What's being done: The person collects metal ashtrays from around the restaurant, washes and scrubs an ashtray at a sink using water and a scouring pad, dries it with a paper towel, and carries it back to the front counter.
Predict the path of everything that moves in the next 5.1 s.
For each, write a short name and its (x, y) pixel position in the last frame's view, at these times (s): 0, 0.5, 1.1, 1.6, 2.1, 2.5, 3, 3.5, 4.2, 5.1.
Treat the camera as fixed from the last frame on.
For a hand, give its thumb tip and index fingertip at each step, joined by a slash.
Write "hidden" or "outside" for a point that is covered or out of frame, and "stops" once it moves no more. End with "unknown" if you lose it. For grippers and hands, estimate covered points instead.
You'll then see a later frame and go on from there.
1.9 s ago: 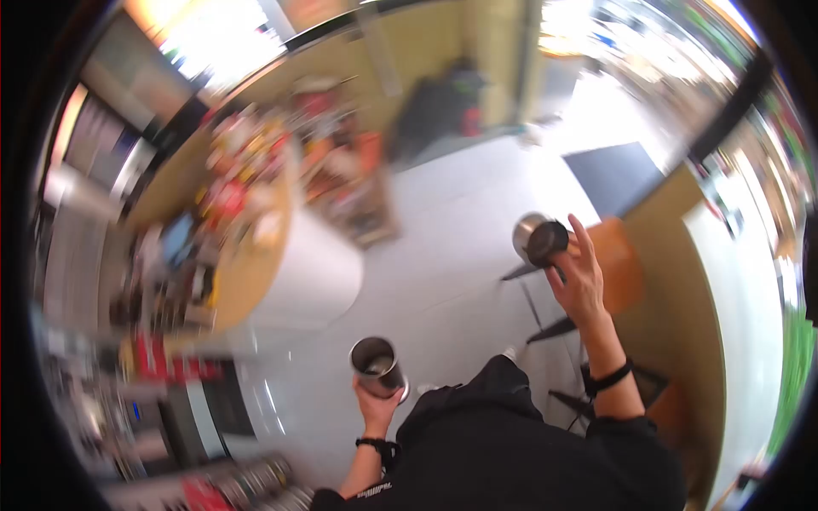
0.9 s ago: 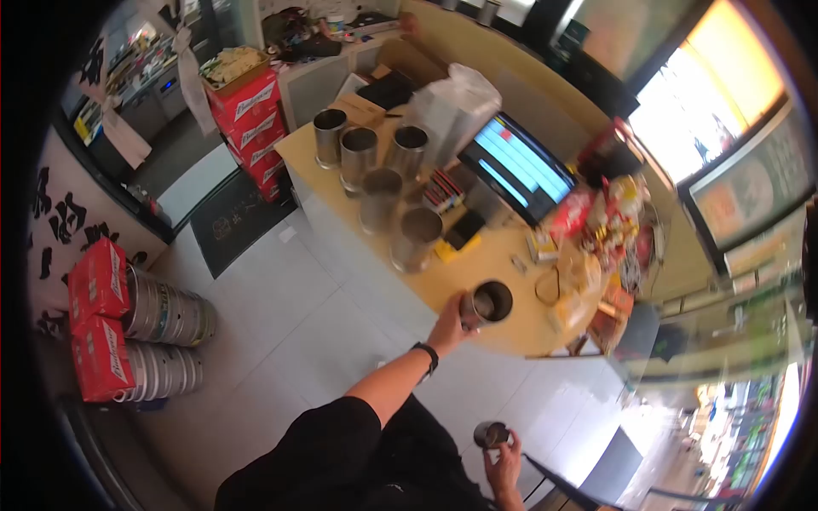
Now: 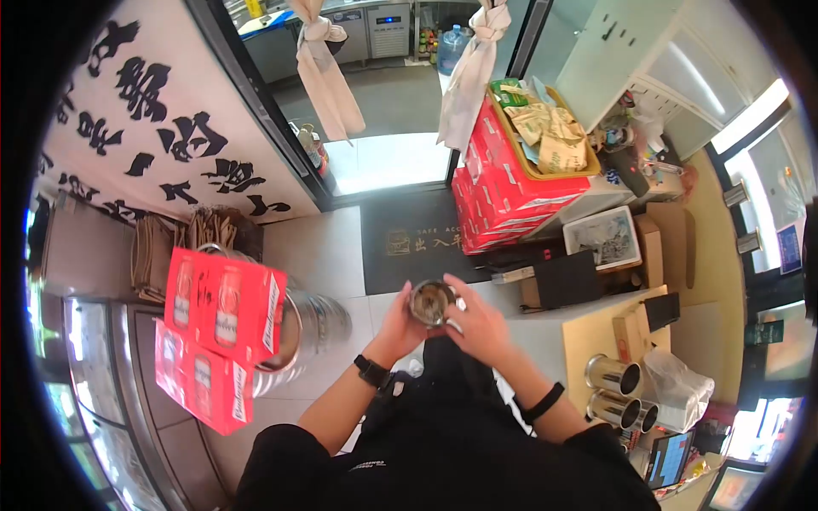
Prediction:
small steel ashtray: (431, 303) (380, 55) outside (248, 5) (216, 47) (192, 48) (195, 68) (167, 77) (155, 73) (166, 67)
left hand: (411, 284)/(442, 288) (364, 46)/(388, 50) outside (240, 6)/(247, 3) (210, 50)/(215, 47) (187, 51)/(192, 47) (198, 65)/(193, 70) (164, 79)/(169, 76) (152, 74)/(157, 71) (164, 67)/(168, 65)
right hand: (451, 327)/(451, 313) (420, 96)/(423, 96) (427, 79)/(427, 84) (400, 63)/(403, 66) (299, 31)/(300, 33) (277, 39)/(279, 41) (237, 47)/(237, 49) (189, 65)/(190, 66) (172, 59)/(172, 57) (175, 62)/(176, 58)

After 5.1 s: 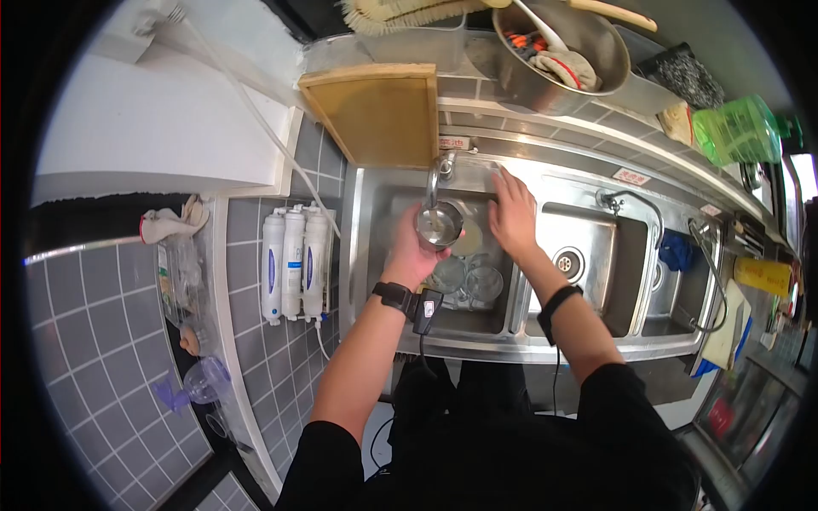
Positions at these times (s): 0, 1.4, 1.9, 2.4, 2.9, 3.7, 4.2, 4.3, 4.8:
small steel ashtray: (438, 225) (449, 220) (434, 218) (474, 228) (436, 224) (442, 229) (443, 231) (444, 235) (438, 237)
steel wool scouring pad: (681, 77) (681, 77) (681, 77) (681, 77) (681, 77) (676, 67) (472, 217) (457, 220) (465, 215)
left hand: (415, 204)/(447, 205) (432, 203)/(451, 204) (419, 207)/(447, 203) (481, 211)/(471, 204) (416, 211)/(443, 211) (420, 213)/(448, 213) (421, 214)/(443, 214) (420, 216)/(442, 216) (417, 217)/(439, 221)
right hand: (495, 204)/(497, 174) (519, 298)/(537, 288) (519, 298)/(536, 289) (518, 299)/(536, 289) (519, 299)/(537, 289) (700, 88)/(696, 57) (475, 235)/(488, 198) (461, 231)/(476, 200) (462, 226)/(482, 201)

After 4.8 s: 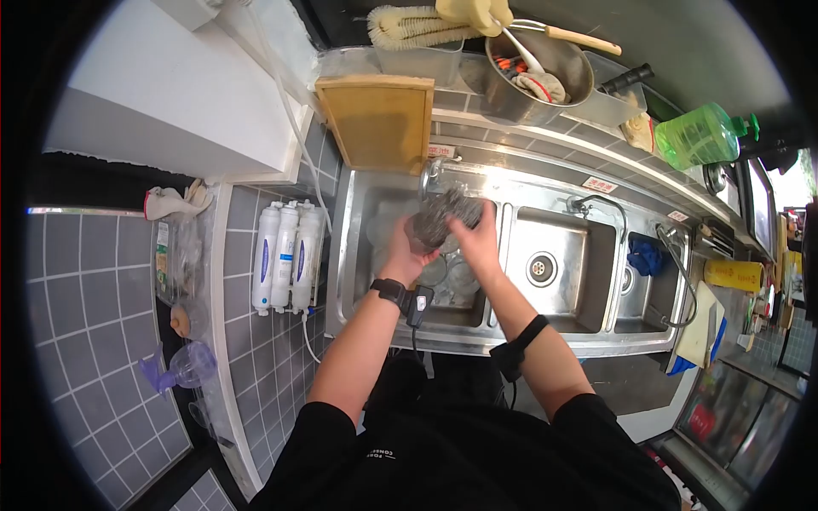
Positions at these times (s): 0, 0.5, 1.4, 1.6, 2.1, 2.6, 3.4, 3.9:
small steel ashtray: (424, 233) (421, 233) (420, 224) (421, 223) (416, 228) (410, 228) (360, 274) (410, 223)
steel wool scouring pad: (450, 212) (431, 227) (422, 225) (422, 224) (418, 225) (414, 227) (408, 223) (457, 240)
left hand: (407, 214)/(426, 218) (414, 207)/(425, 217) (413, 201)/(425, 207) (408, 195)/(420, 198) (408, 202)/(418, 208) (406, 197)/(412, 209) (332, 250)/(368, 235) (387, 212)/(405, 209)
right hand: (448, 219)/(465, 199) (441, 244)/(430, 227) (426, 223)/(430, 214) (427, 227)/(428, 215) (424, 223)/(423, 218) (420, 234)/(416, 218) (416, 212)/(416, 201) (470, 227)/(465, 219)

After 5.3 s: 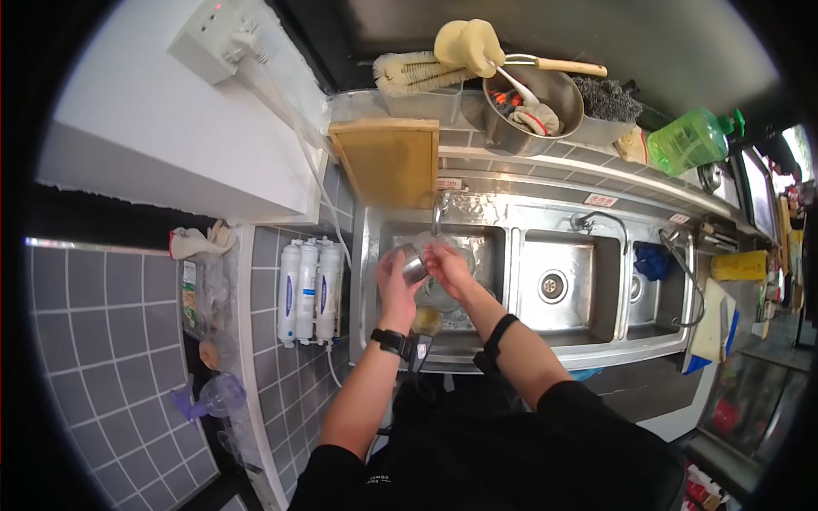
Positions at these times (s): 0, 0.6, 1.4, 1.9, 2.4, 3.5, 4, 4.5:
small steel ashtray: (412, 263) (453, 248) (429, 266) (524, 266) (484, 259) (759, 360) (763, 351) (750, 338)
left hand: (399, 252)/(398, 250) (435, 229)/(442, 232) (409, 251)/(426, 251) (522, 277)/(534, 248) (503, 292)/(500, 267) (758, 364)/(760, 353) (765, 352)/(761, 351) (750, 341)/(751, 332)
right hand: (434, 244)/(425, 246) (472, 225)/(464, 225) (471, 180)/(461, 180) (571, 414)/(570, 409) (585, 448)/(586, 443) (724, 463)/(725, 453) (692, 441)/(689, 440) (742, 390)/(741, 389)

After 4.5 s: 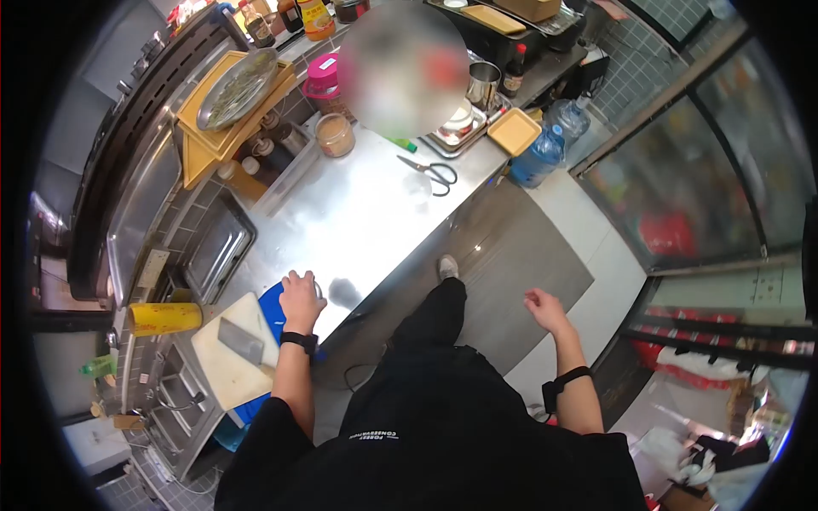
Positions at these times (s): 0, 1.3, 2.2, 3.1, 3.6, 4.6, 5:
small steel ashtray: (311, 293) (403, 267) (358, 244) (449, 376) (389, 158) (425, 162) (442, 168)
yellow plastic tissue packet: hidden (365, 72) (365, 72) (358, 67) (426, 104) (438, 130) (451, 137)
white paper towel: hidden hidden (379, 82) (376, 89) (393, 51) (420, 93) (440, 89)
left hand: (325, 290)/(312, 278) (400, 254)/(387, 268) (363, 238)/(343, 242) (452, 355)/(444, 375) (352, 153)/(381, 140) (403, 147)/(417, 137) (423, 157)/(429, 142)
right hand: (528, 301)/(529, 295) (442, 84)/(436, 84) (474, 150)/(469, 148) (374, 73)/(369, 70) (447, 95)/(426, 83) (456, 100)/(456, 103) (459, 95)/(455, 87)

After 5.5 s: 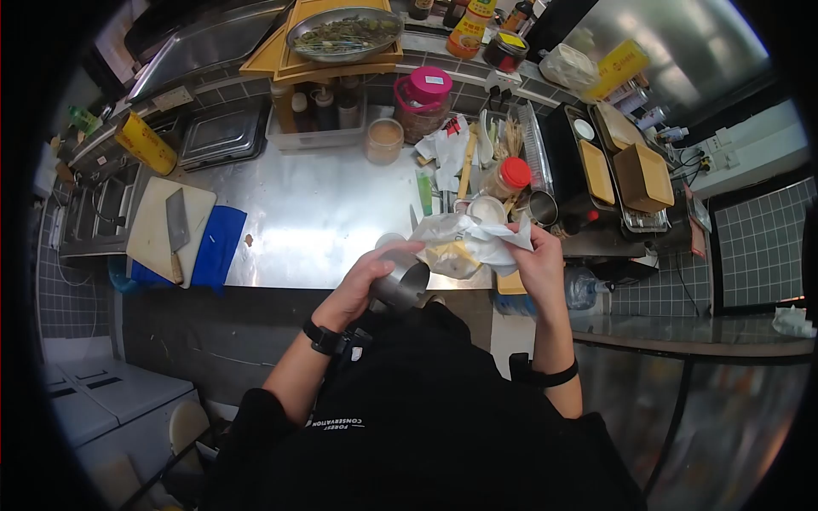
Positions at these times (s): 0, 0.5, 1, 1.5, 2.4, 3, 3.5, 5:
small steel ashtray: (400, 281) (403, 242) (353, 242) (302, 400) (197, 461) (126, 385) (106, 277) (98, 423)
yellow plastic tissue packet: (449, 257) (441, 204) (359, 203) (275, 386) (159, 447) (95, 366) (91, 267) hidden
white paper towel: (488, 238) (626, 215) hidden hidden hidden hidden (70, 285) hidden
left hand: (392, 263)/(421, 249) (393, 216)/(416, 212) (333, 226)/(357, 217) (278, 409)/(284, 387) (189, 472)/(186, 455) (120, 394)/(122, 378) (99, 282)/(104, 276) (88, 412)/(85, 405)
right hand: (504, 237)/(502, 228) (633, 259)/(641, 233) (572, 430)/(460, 391) (553, 493)/(504, 496) unknown

